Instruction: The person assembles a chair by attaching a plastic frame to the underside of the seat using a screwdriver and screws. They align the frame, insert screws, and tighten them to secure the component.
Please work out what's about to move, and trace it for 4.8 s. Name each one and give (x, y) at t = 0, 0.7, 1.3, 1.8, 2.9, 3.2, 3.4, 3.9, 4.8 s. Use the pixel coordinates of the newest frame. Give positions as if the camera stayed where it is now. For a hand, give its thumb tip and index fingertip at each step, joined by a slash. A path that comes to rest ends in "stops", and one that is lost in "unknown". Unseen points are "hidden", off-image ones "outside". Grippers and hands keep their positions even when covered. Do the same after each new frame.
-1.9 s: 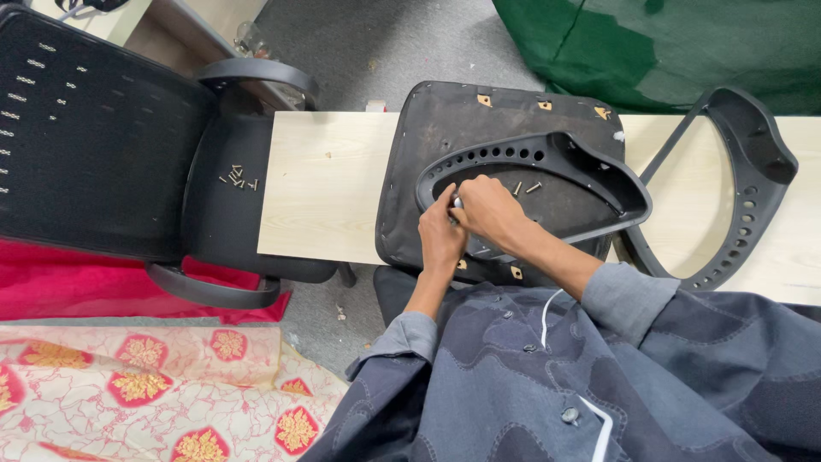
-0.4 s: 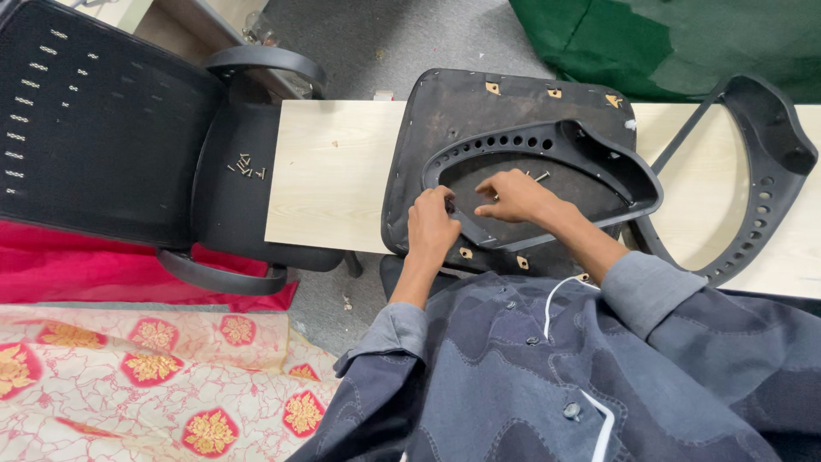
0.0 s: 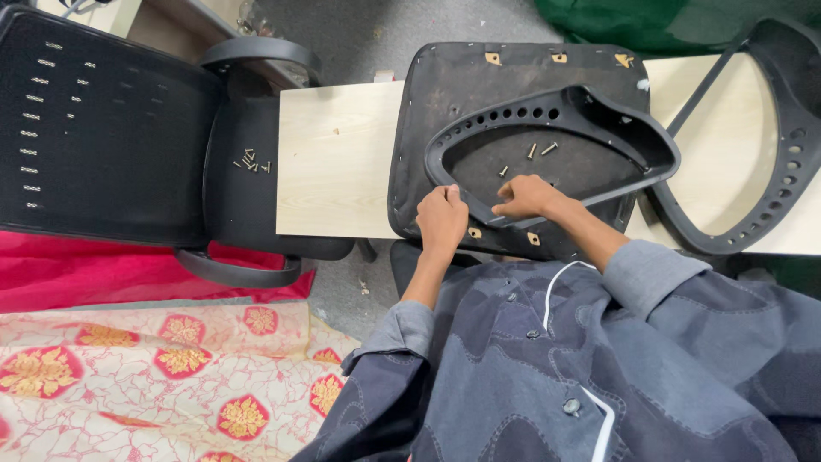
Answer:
black plastic armrest frame: (558, 112) (545, 124) (547, 128) (549, 130) (550, 130) (548, 127) (544, 135) (544, 144) (547, 146)
screwdriver with red and black handle: (452, 199) (454, 227) (463, 221) (459, 218) (444, 243) (446, 226) (434, 218) (437, 220) (442, 195)
left hand: (455, 189)/(451, 190) (447, 219)/(462, 215) (470, 223)/(472, 226) (468, 231)/(460, 228) (439, 225)/(452, 227) (442, 224)/(448, 229) (436, 220)/(439, 221) (429, 215)/(440, 221) (428, 201)/(448, 217)
right hand: (497, 212)/(504, 193) (515, 248)/(512, 226) (519, 246)/(520, 241) (524, 248)/(520, 240) (529, 250)/(519, 237) (529, 248)/(520, 235) (501, 250)/(499, 237) (478, 248)/(480, 236) (475, 252)/(479, 239)

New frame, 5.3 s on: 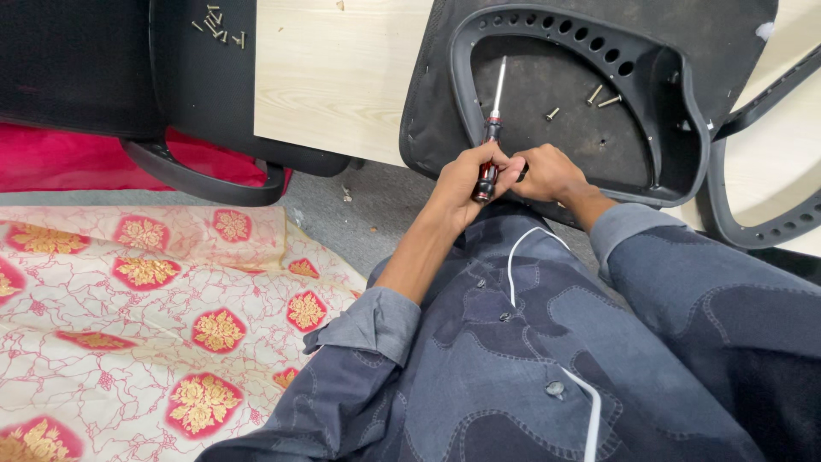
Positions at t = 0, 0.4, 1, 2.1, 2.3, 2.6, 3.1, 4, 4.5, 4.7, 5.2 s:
black plastic armrest frame: (630, 71) (631, 73) (629, 68) (627, 67) (628, 65) (629, 66) (620, 73) (650, 83) (668, 67) (675, 57) (670, 45)
screwdriver with red and black handle: (493, 128) (483, 137) (480, 126) (472, 137) (472, 136) (475, 137) (478, 125) (523, 146) (527, 127) (529, 122) (533, 120)
left hand: (502, 149)/(505, 158) (483, 138)/(498, 152) (476, 122)/(490, 132) (469, 132)/(481, 138) (469, 131)/(482, 137) (473, 131)/(484, 138) (488, 130)/(499, 136) (521, 125)/(525, 126) (508, 108)/(517, 142) (488, 96)/(475, 114) (510, 92)/(497, 108)
right hand: (510, 180)/(514, 172) (512, 187)/(516, 170) (502, 183)/(507, 169) (502, 186)/(509, 169) (502, 186)/(511, 172) (501, 186)/(508, 173) (502, 188)/(516, 179) (526, 180)/(552, 112) (525, 144)/(545, 140) (522, 142)/(542, 143) (544, 119)/(529, 135)

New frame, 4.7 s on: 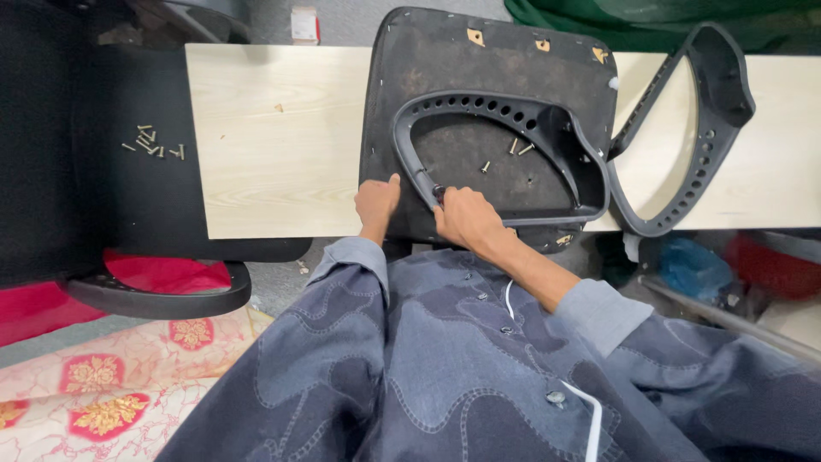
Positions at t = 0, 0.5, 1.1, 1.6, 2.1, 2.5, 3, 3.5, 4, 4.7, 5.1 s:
black plastic armrest frame: (535, 126) (529, 118) (533, 123) (541, 123) (544, 126) (544, 125) (546, 126) (547, 125) (552, 123) (567, 116) (565, 121)
screwdriver with red and black handle: (437, 191) (440, 189) (450, 185) (452, 190) (459, 186) (449, 194) (450, 195) (447, 186) stops
left hand: (396, 173)/(388, 189) (414, 166)/(407, 181) (419, 168)/(396, 159) (420, 169)/(388, 136) (420, 169)/(391, 138) (420, 168)/(392, 139) (422, 167)/(394, 138) (424, 167)/(396, 139) (427, 167)/(398, 138) (427, 164)/(403, 138) (426, 165)/(397, 135)
right hand: (436, 209)/(453, 207) (449, 187)/(441, 202) (445, 195)/(465, 173) (459, 186)/(459, 206) (462, 198)/(476, 190) (450, 209)/(461, 216) (452, 189)/(453, 198) (449, 197)/(457, 193) (458, 182)/(458, 195) (450, 204)/(457, 199) (458, 185)/(459, 202)

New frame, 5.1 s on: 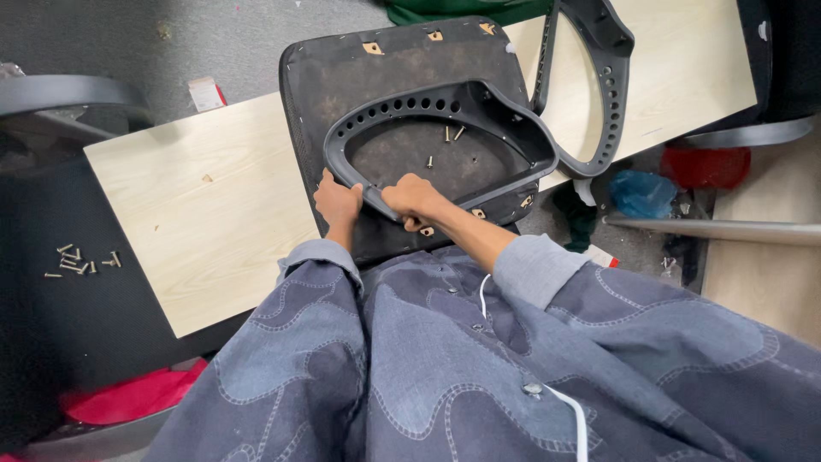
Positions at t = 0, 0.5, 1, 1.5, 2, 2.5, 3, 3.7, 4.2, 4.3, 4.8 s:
left hand: (360, 188)/(324, 170) (362, 186)/(325, 168) (365, 185)/(330, 170) (366, 182)/(330, 168) (356, 179)/(338, 179) (360, 178)/(341, 175) (359, 177)/(339, 175) stops
right hand: (390, 194)/(397, 208) (392, 200)/(402, 188) (387, 198)/(399, 190) (399, 188)/(405, 198) (381, 202)/(398, 200) (384, 196)/(387, 201) (379, 174)/(383, 187) (385, 190)/(398, 180) (396, 189)/(404, 198) (389, 188)/(396, 197) (382, 182)/(394, 189)

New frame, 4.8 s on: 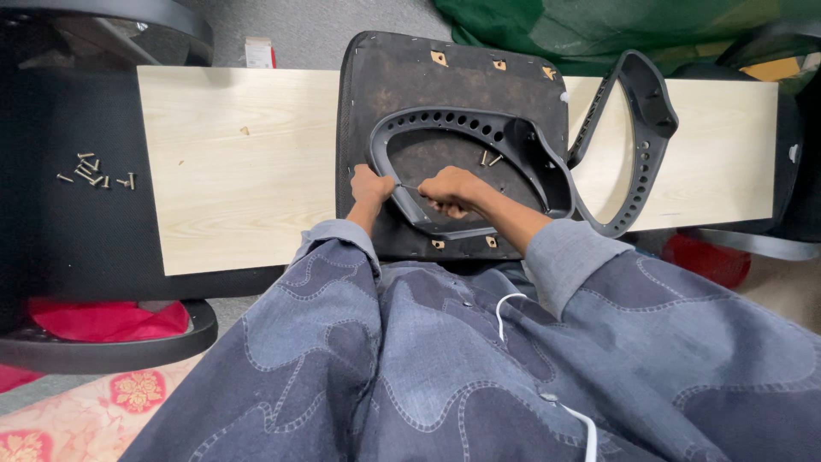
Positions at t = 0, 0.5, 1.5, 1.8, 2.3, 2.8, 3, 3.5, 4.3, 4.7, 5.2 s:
black plastic armrest frame: (502, 137) (501, 137) (501, 137) (504, 137) (503, 139) (501, 139) (504, 137) (502, 142) (540, 148) (533, 150) (536, 157)
screwdriver with red and black handle: (421, 190) (413, 191) (410, 190) (411, 190) (415, 193) (415, 197) (420, 201) (468, 204) (543, 236) (550, 240) (547, 211)
left hand: (387, 181)/(366, 171) (388, 181)/(365, 171) (391, 184)/(366, 174) (393, 182)/(367, 175) (390, 182)/(366, 175) (391, 184)/(364, 173) (391, 182)/(363, 169) (391, 186)/(366, 176) (495, 245)/(478, 225) (475, 252)/(453, 235) (474, 247)/(455, 240)
right hand: (422, 192)/(433, 202) (417, 201)/(427, 191) (433, 204)/(431, 197) (428, 203)/(427, 194) (420, 196)/(427, 197) (415, 199)/(428, 204) (427, 208)/(445, 217) (466, 219)/(483, 237) (536, 253)/(550, 271) (547, 260)/(554, 269) (548, 230)/(556, 236)

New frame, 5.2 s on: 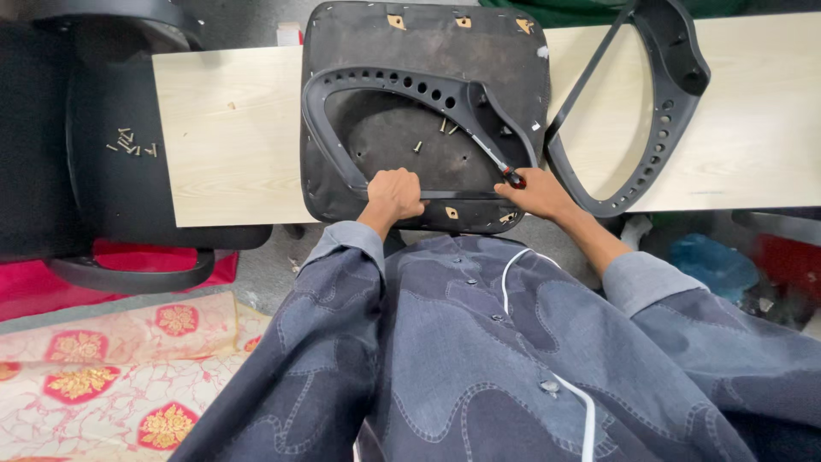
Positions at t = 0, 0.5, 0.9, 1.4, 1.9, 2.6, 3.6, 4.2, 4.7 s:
black plastic armrest frame: (454, 103) (304, 58) (151, 31) (165, 67) (171, 74) (186, 97) stops
screwdriver with red and black handle: (503, 168) (428, 142) (369, 128) (373, 129) (382, 134) (475, 164) (532, 185) (565, 201) (595, 196)
left hand: (423, 204)/(407, 197) (372, 179)/(351, 181) (295, 135)/(285, 154) (286, 160)/(279, 167) (282, 163)/(277, 152) (380, 176)/(379, 167) (414, 159)/(414, 156) (481, 163)/(476, 160) (490, 146)/(475, 118)
right hand: (499, 189)/(516, 196) (422, 166)/(442, 171) (361, 148)/(382, 154) (366, 149)/(388, 155) (382, 156)/(394, 157) (467, 189)/(486, 202) (521, 196)/(524, 212) (554, 213)/(552, 225) (584, 209)/(581, 218)

